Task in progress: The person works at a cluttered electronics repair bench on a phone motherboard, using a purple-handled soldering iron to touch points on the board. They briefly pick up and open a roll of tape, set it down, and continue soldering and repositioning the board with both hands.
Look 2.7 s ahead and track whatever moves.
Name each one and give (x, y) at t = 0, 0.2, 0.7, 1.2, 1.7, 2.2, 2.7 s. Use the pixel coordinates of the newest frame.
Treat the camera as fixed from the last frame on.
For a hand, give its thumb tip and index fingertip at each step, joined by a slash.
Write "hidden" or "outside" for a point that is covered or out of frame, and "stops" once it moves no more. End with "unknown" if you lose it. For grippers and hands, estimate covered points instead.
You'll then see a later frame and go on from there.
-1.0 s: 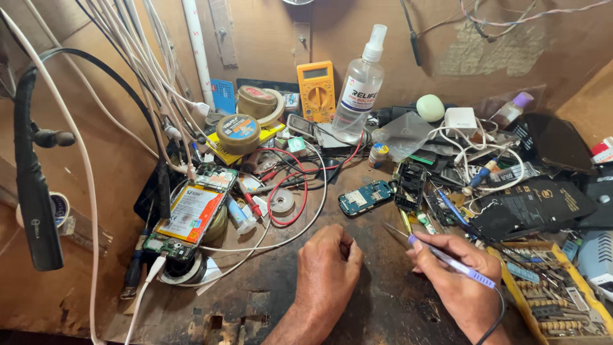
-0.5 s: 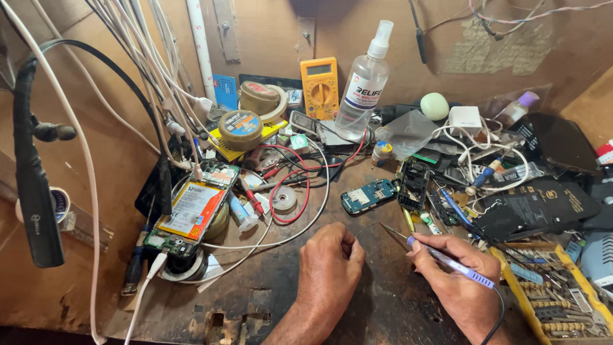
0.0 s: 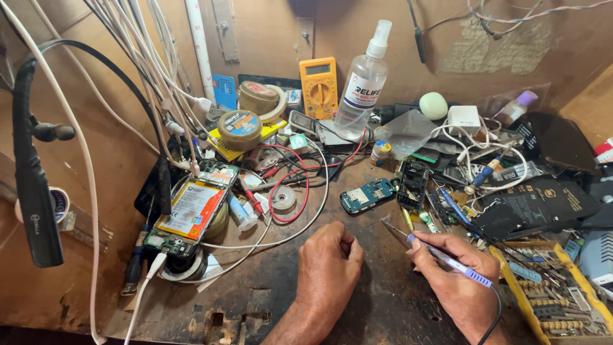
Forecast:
purple-handled soldering iron: (446, 259) (452, 259) (453, 262) (452, 262) (451, 262) (423, 230) (395, 214)
left hand: (356, 244)/(346, 247) (347, 228)/(342, 231) (309, 192)/(306, 167) (336, 233)/(328, 198) (333, 232)/(331, 206) (337, 203)/(320, 191) (335, 198)/(317, 189)
right hand: (416, 247)/(415, 235) (422, 246)/(420, 234) (424, 245)/(425, 232) (424, 247)/(423, 233) (423, 247)/(423, 233) (397, 200)/(389, 178) (372, 196)/(365, 184)

